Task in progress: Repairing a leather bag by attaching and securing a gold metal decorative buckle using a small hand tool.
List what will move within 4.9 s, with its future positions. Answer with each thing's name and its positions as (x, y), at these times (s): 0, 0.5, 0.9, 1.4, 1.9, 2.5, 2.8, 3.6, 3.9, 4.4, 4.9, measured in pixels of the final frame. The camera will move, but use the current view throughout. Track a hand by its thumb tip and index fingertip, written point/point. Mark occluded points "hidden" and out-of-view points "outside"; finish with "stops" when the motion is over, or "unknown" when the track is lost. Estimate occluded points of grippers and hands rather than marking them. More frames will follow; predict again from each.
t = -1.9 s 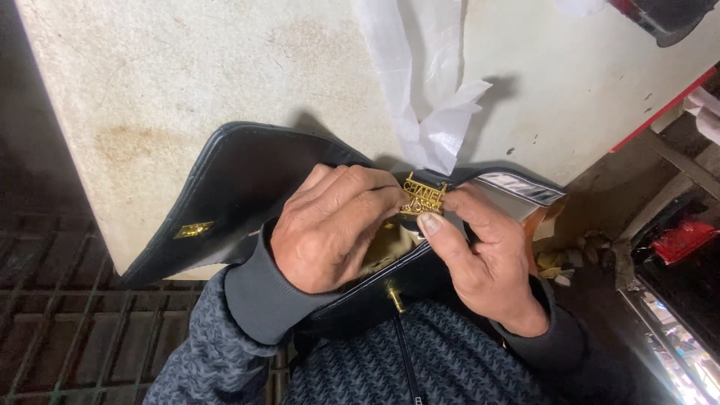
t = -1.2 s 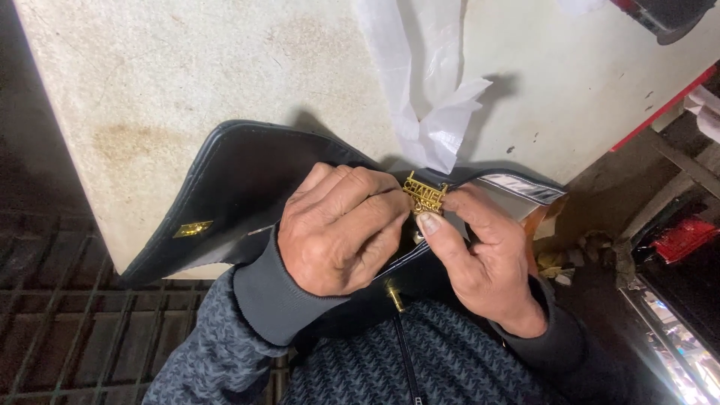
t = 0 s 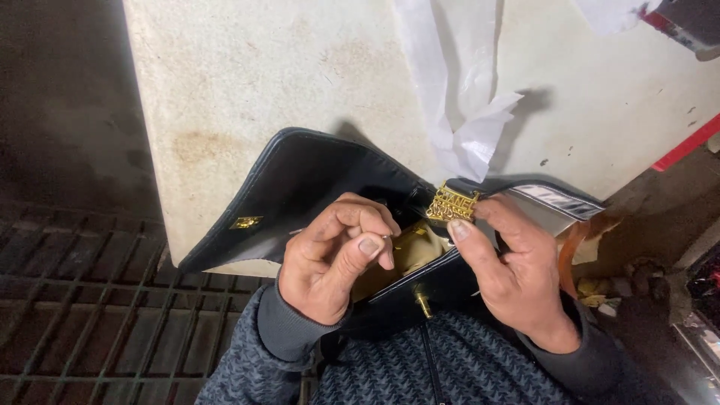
left hand: (375, 235)/(388, 247) (422, 230)/(422, 224) (425, 235)/(434, 218) (423, 237)/(432, 224) (421, 237)/(430, 223) (435, 238)/(439, 226) (440, 234)/(428, 232) (435, 236)/(428, 225) (436, 233)/(431, 226) (427, 233)/(422, 231) (421, 233)/(420, 229)
right hand: (458, 223)/(450, 220) (458, 225)/(452, 216) (457, 224)/(453, 216) (456, 226)/(452, 218) (457, 229)/(452, 219) (458, 232)/(457, 224) (458, 237)/(456, 232) (458, 237)/(458, 231) stops

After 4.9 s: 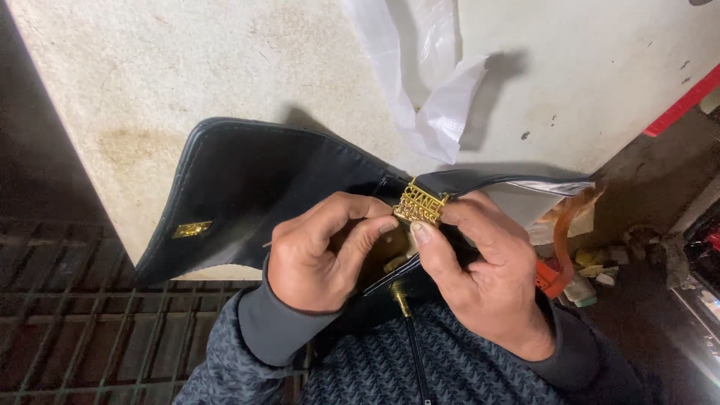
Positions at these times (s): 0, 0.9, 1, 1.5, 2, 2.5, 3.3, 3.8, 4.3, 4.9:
black leather handbag: (345, 225) (344, 228) (344, 229) (343, 227) (341, 227) (340, 232) (341, 252) (335, 317) (325, 330) (339, 269)
gold lettered buckle: (420, 204) (417, 204) (418, 203) (418, 202) (416, 205) (416, 204) (419, 217) (430, 267) (448, 248) (440, 183)
left hand: (385, 223)/(384, 218) (385, 218)/(386, 216) (385, 217)/(386, 215) (385, 217)/(385, 212) (384, 219)/(384, 214) (384, 237)/(393, 223) (397, 250)/(388, 244) (402, 279)/(404, 242) (417, 257)/(403, 198) (419, 199)/(401, 169)
right hand: (420, 228)/(417, 215) (417, 227)/(417, 216) (417, 226)/(417, 217) (418, 226)/(416, 212) (417, 227)/(413, 220) (420, 223)/(419, 217) (424, 236)/(418, 227) (428, 291)/(426, 284) (441, 330)/(452, 278) outside

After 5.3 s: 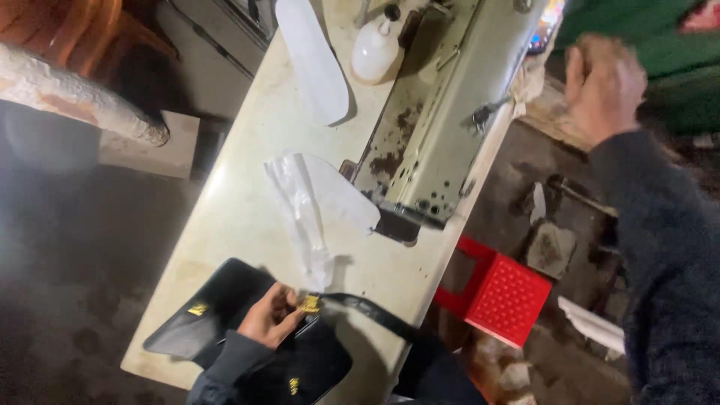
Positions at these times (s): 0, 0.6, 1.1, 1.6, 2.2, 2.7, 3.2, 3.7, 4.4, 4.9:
black leather handbag: (259, 343) (265, 312) (265, 308) (265, 308) (267, 315) (270, 323) (263, 342) (263, 342) (261, 340) (248, 343)
gold lettered buckle: (311, 304) (320, 298) (320, 294) (321, 294) (320, 295) (318, 296) (314, 303) (314, 300) (312, 303) (298, 314)
left hand: (303, 313)/(292, 310) (313, 304)/(304, 302) (312, 301)/(303, 298) (314, 301)/(305, 299) (314, 303)/(304, 301) (311, 305)/(303, 303) (306, 312)/(298, 308) (306, 309)/(295, 305) (307, 313)/(296, 305) (292, 324)/(282, 317)
right hand: (577, 67)/(578, 66) (560, 0)/outside outside outside (574, 12)/outside (580, 26)/(586, 28) (480, 261)/(481, 276) (371, 355)/(371, 341) (308, 332)/(322, 318) (292, 327)/(302, 321)

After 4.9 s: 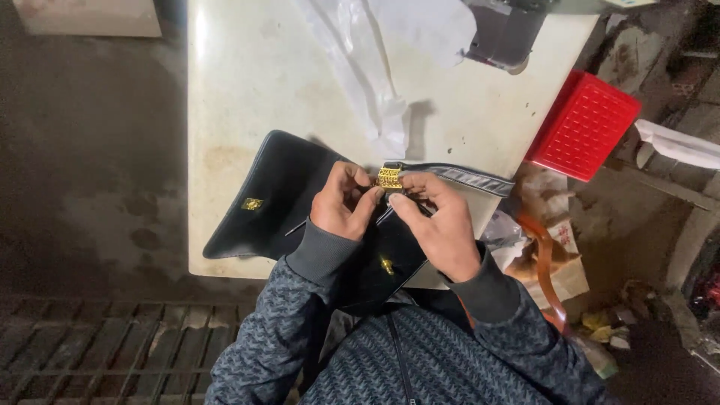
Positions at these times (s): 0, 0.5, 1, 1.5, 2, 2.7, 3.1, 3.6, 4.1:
black leather handbag: (332, 223) (326, 214) (318, 208) (315, 204) (317, 199) (321, 200) stops
gold lettered buckle: (389, 178) (384, 174) (379, 169) (376, 165) (374, 164) (377, 168) stops
tiny screw: hidden hidden hidden hidden (356, 169) (327, 190) (327, 196) (332, 197) hidden
left hand: (380, 190)/(364, 185) (375, 184)/(357, 178) (368, 181)/(350, 178) (366, 177)/(355, 175) (350, 171)/(351, 173) (318, 192)/(329, 186) (319, 195)/(328, 189) (324, 196)/(333, 191) (357, 184)/(360, 180)
right hand: (391, 195)/(398, 185) (394, 189)/(392, 179) (384, 183)/(383, 177) (378, 173)/(375, 180) (378, 171)/(377, 179) (382, 175)/(384, 182) stops

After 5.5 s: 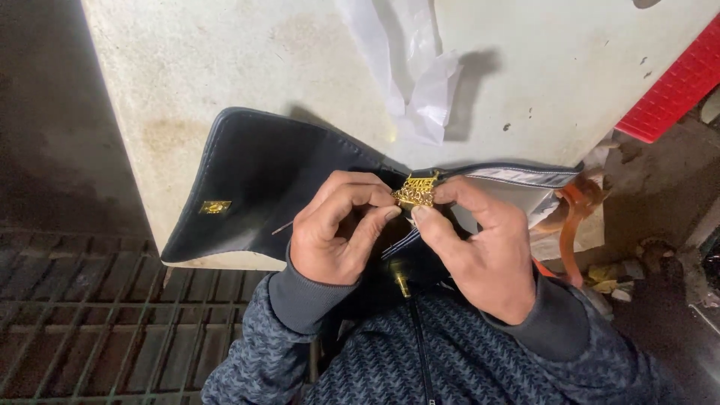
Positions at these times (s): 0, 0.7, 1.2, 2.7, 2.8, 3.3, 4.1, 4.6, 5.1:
black leather handbag: (343, 219) (344, 219) (343, 218) (332, 228) (332, 229) (336, 224) (336, 220) stops
small screwdriver: (287, 226) (287, 226) (287, 226) (287, 226) (287, 226) (324, 202) (334, 263) (338, 252) (337, 250)
left hand: (396, 205)/(392, 204) (395, 211)/(389, 214) (391, 204)/(384, 213) (295, 250)/(286, 241) (296, 245)/(285, 231) (323, 218)/(317, 198) (341, 284)/(327, 263) (344, 276)/(330, 254) (347, 275)/(328, 257)
right hand: (419, 209)/(428, 205) (419, 216)/(428, 215) (417, 211)/(417, 210) (407, 202)/(412, 203) (405, 201)/(412, 202) (398, 197)/(410, 192) (409, 199)/(412, 200) stops

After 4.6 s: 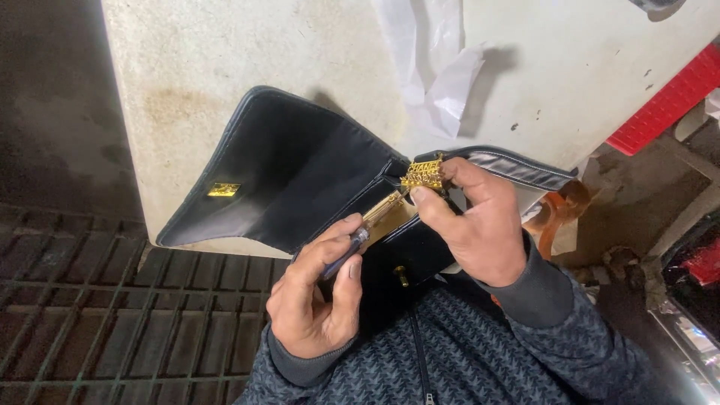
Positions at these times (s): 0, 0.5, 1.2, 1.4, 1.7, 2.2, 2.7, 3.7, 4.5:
small screwdriver: (359, 237) (359, 237) (359, 231) (360, 231) (375, 231) (390, 224) (397, 226) (393, 217) (388, 227)
left hand: (356, 263)/(344, 240) (360, 262)/(342, 243) (358, 256)/(341, 235) (359, 257)/(342, 237) (375, 261)/(364, 233) (386, 256)/(388, 232) (394, 253)/(400, 231) (398, 251)/(390, 227) (389, 247)/(378, 224)
right hand: (418, 189)/(420, 190) (417, 187)/(420, 190) (417, 186)/(419, 185) (418, 186)/(419, 186) (418, 186)/(420, 186) (419, 183)/(424, 184) (419, 183)/(426, 183) (420, 184)/(432, 178) (421, 189)/(430, 185)

